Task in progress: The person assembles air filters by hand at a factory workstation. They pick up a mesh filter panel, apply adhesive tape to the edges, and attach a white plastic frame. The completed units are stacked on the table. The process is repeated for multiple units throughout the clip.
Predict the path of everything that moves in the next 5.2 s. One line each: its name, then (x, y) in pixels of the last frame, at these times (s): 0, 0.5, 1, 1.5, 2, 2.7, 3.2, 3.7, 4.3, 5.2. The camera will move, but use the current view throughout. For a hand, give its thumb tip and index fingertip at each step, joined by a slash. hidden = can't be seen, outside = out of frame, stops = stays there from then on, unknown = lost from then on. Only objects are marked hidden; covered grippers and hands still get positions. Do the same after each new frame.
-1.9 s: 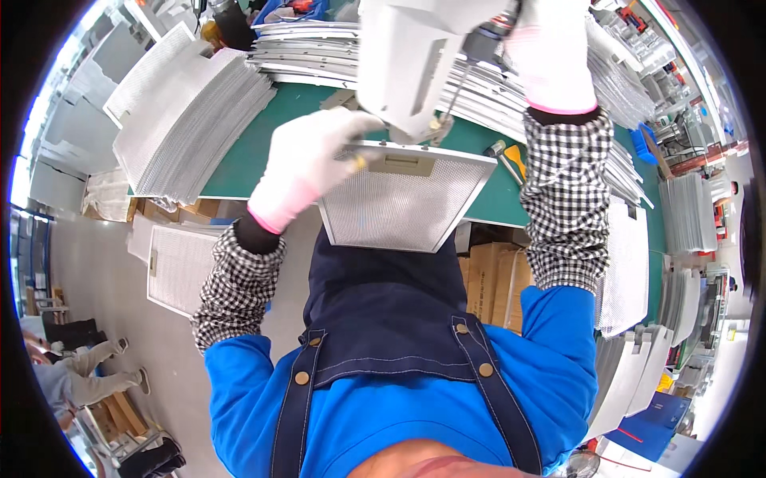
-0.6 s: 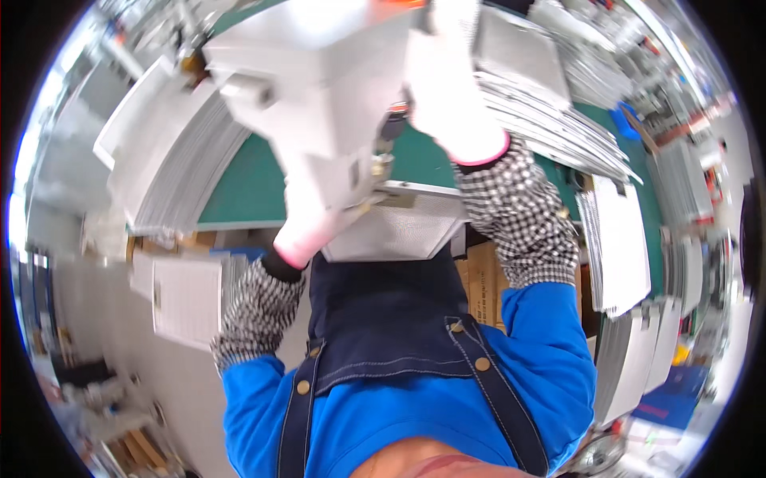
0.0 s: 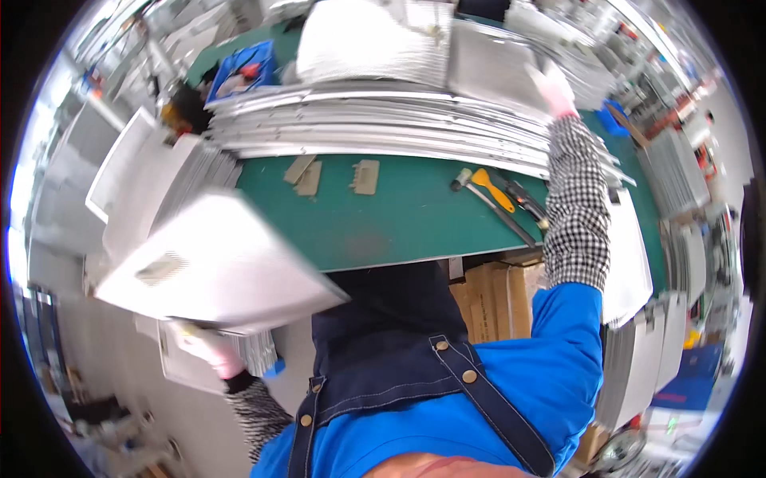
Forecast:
framed mesh filter with latch: (215, 265) (172, 365) (195, 346) stops
notched metal mesh panel: (146, 191) (146, 191) (146, 191) (133, 220) (68, 174) (376, 228) (381, 239) (392, 248) (413, 228) (387, 248)
thin translucent mesh sheet: (493, 66) (493, 66) (493, 66) (493, 66) (490, 66) (488, 207) (381, 263) hidden hidden hidden
thin translucent mesh sheet: hidden hidden hidden hidden hidden hidden (496, 77) (489, 67) (483, 60) (372, 244)
left hand: (171, 321)/(174, 313) (168, 409)/(176, 409) (175, 383)/(182, 390) (182, 151)/(173, 138) unknown
right hand: (526, 66)/(545, 58) (535, 89)/(549, 84) (573, 66)/(572, 70) (529, 100)/(549, 94) (537, 92)/(550, 87) (559, 183)/(554, 165) (445, 254)/(438, 235) (521, 134)/(513, 119) (466, 12)/outside (439, 216)/(439, 205)

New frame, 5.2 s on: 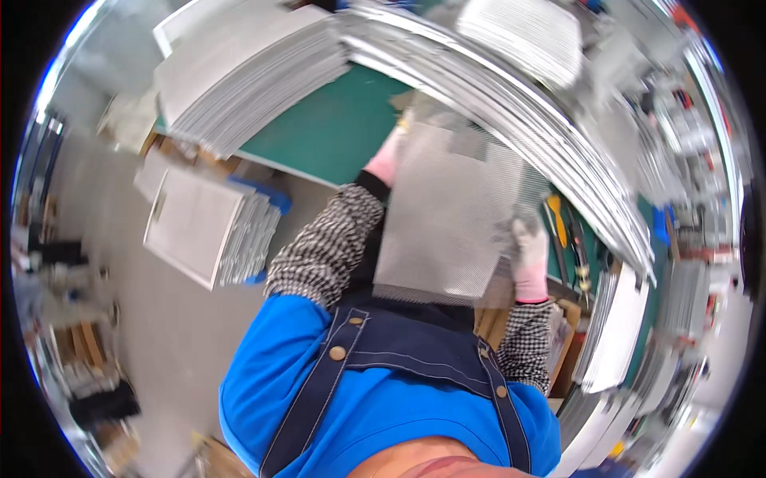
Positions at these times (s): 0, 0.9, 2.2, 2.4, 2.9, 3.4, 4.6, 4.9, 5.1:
notched metal mesh panel: (445, 217) (455, 216) (449, 219) (450, 220) (449, 217) (445, 213) (450, 191) (433, 172) (442, 190)
thin translucent mesh sheet: hidden (623, 138) (455, 239) (454, 242) hidden hidden hidden hidden hidden
shiny notched coarse mesh sheet: (620, 329) (620, 329) (620, 329) (620, 329) (625, 344) (675, 333) (455, 193) (436, 178) (445, 197)
left hand: (422, 114)/(445, 114) (418, 112)/(444, 119) (405, 104)/(449, 121) (413, 110)/(439, 117) (412, 110)/(442, 113) (402, 104)/(434, 108) (369, 77)/(442, 85) (315, 43)/(398, 27) (344, 50)/(404, 42)
right hand: (519, 218)/(517, 207) (593, 199)/(594, 193) (501, 262)/(500, 241) (499, 261)/(500, 239) (611, 310)/(620, 308) (660, 354)/(669, 354) (515, 231)/(529, 203) (481, 238)/(482, 204) (487, 243)/(486, 218)

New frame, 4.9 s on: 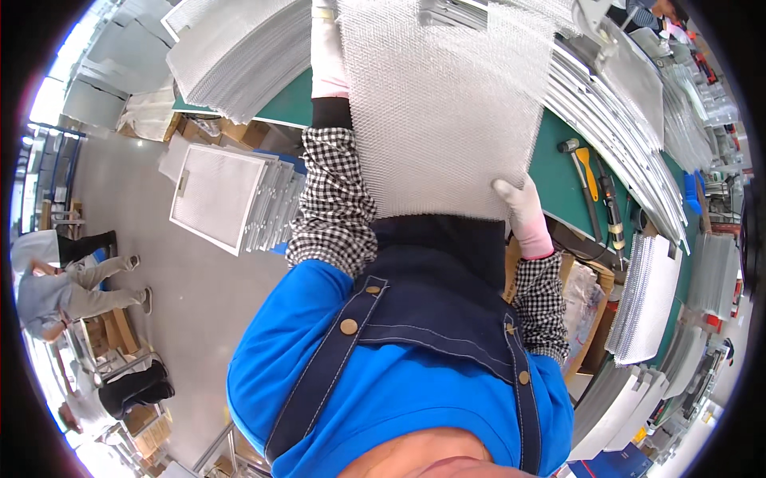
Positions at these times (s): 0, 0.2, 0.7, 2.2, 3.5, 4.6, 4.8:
notched metal mesh panel: (443, 114) (455, 132) (474, 208) (481, 188) (483, 191) (473, 187) (474, 186)
shiny notched coarse mesh sheet: (443, 114) (455, 134) hidden hidden hidden hidden hidden
small beige latch plate: (489, 90) (489, 90) (489, 90) (523, 107) (513, 130) (494, 124) (495, 127)
left hand: (305, 4)/outside (334, 6)/outside (425, 157)/(486, 135) (447, 101)/(483, 102) (486, 128)/(483, 110) (457, 125)/(456, 110) (459, 114)/(461, 102)
right hand: (501, 182)/(502, 150) (508, 188)/(507, 164) (499, 260)/(493, 246) (537, 116)/(531, 104) (530, 133)/(522, 115) (514, 133)/(500, 108) (510, 130)/(491, 102)

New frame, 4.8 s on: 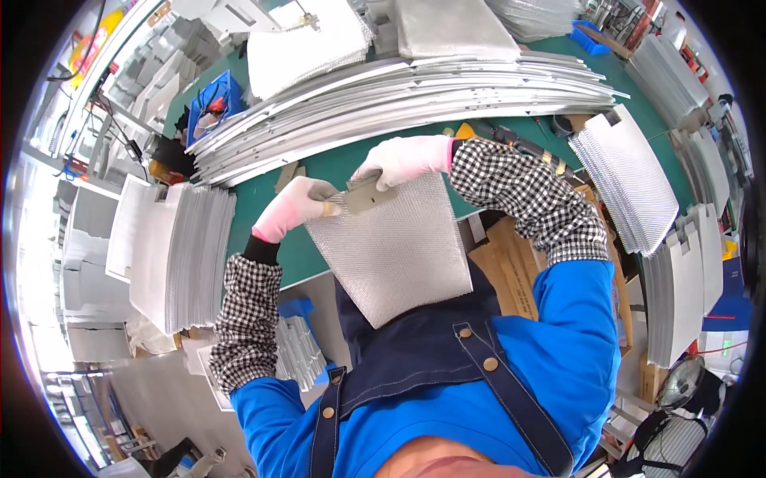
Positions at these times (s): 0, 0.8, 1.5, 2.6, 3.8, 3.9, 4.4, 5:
notched metal mesh panel: (395, 249) (398, 239) (395, 242) (376, 239) (373, 245) (377, 250) (390, 253) (366, 264)
small beige latch plate: (367, 195) (374, 180) (373, 179) (368, 185) (365, 207) (369, 211) (359, 227) (320, 244)
long white frame strip: hidden (387, 83) (347, 75) (353, 93) (353, 195) (358, 198) (354, 213) (319, 219)
left hand: (337, 209)/(336, 193) (317, 196)/(323, 186) (319, 196)/(327, 192) (312, 201)/(326, 193) (309, 234)/(297, 213) (310, 235)/(297, 215) (301, 260)/(290, 241) (289, 257)/(281, 262)
right hand: (383, 183)/(355, 174) (504, 70)/(498, 55) (426, 79)/(409, 67) (523, 105)/(518, 95) (432, 163)/(431, 153) (437, 172)/(438, 162) (423, 192)/(421, 177) (380, 201)/(384, 192)

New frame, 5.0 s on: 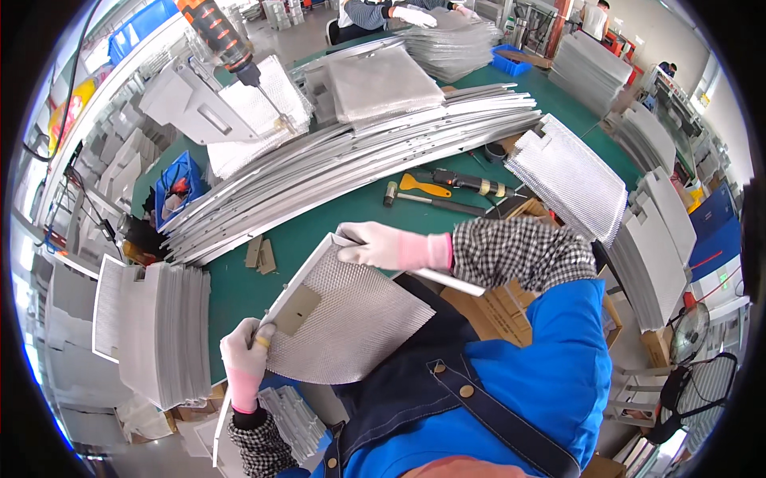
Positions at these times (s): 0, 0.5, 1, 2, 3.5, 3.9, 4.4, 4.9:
notched metal mesh panel: (341, 320) (347, 310) (323, 282) (335, 263) (340, 217) (371, 201) (353, 200) (367, 331)
small beige latch plate: (296, 310) (300, 295) (272, 234) (313, 188) (335, 123) (395, 108) (244, 181) (299, 373)
long white frame strip: (291, 287) (294, 279) (267, 215) (311, 169) (337, 102) (396, 88) (228, 162) (291, 381)
left hand: (269, 326)/(263, 332) (257, 328)/(256, 328) (208, 282)/(212, 279) (258, 282)/(254, 254) (269, 312)/(271, 302) (281, 310)/(271, 290) (393, 331)/(380, 301) (294, 309)/(290, 294)
right hand: (341, 261)/(344, 253) (397, 294)/(392, 287) (374, 258)/(367, 257) (405, 244)/(391, 232) (420, 210)/(410, 204) (447, 209)/(434, 198) (401, 163)/(388, 146) (348, 288)/(339, 278)

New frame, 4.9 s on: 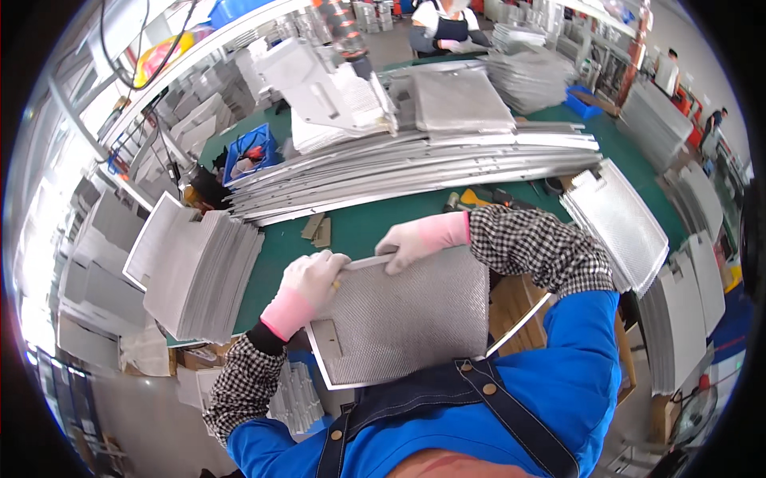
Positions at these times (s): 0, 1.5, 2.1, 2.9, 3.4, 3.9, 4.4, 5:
notched metal mesh panel: (401, 317) (396, 322) (399, 315) (407, 322) (412, 321) (389, 330) (371, 223) (384, 259)
small beige latch plate: (326, 338) hidden hidden hidden hidden (330, 376) (379, 283) (417, 316)
long white frame strip: (315, 343) (308, 345) (314, 338) (309, 312) (328, 324) (318, 381) (380, 288) (420, 323)
left hand: (341, 279)/(342, 263) (391, 271)/(394, 258) (391, 267)/(392, 257) (425, 268)/(425, 258) (428, 262)/(437, 241) (377, 273)/(369, 273) (273, 241)/(275, 237) (306, 268)/(321, 272)
right hand: (395, 273)/(389, 264) (426, 267)/(418, 260) (422, 264)/(416, 260) (514, 219)/(513, 224) (692, 242)/(709, 237) (568, 300)/(560, 297) (478, 197)/(478, 173) (450, 205)/(442, 191)

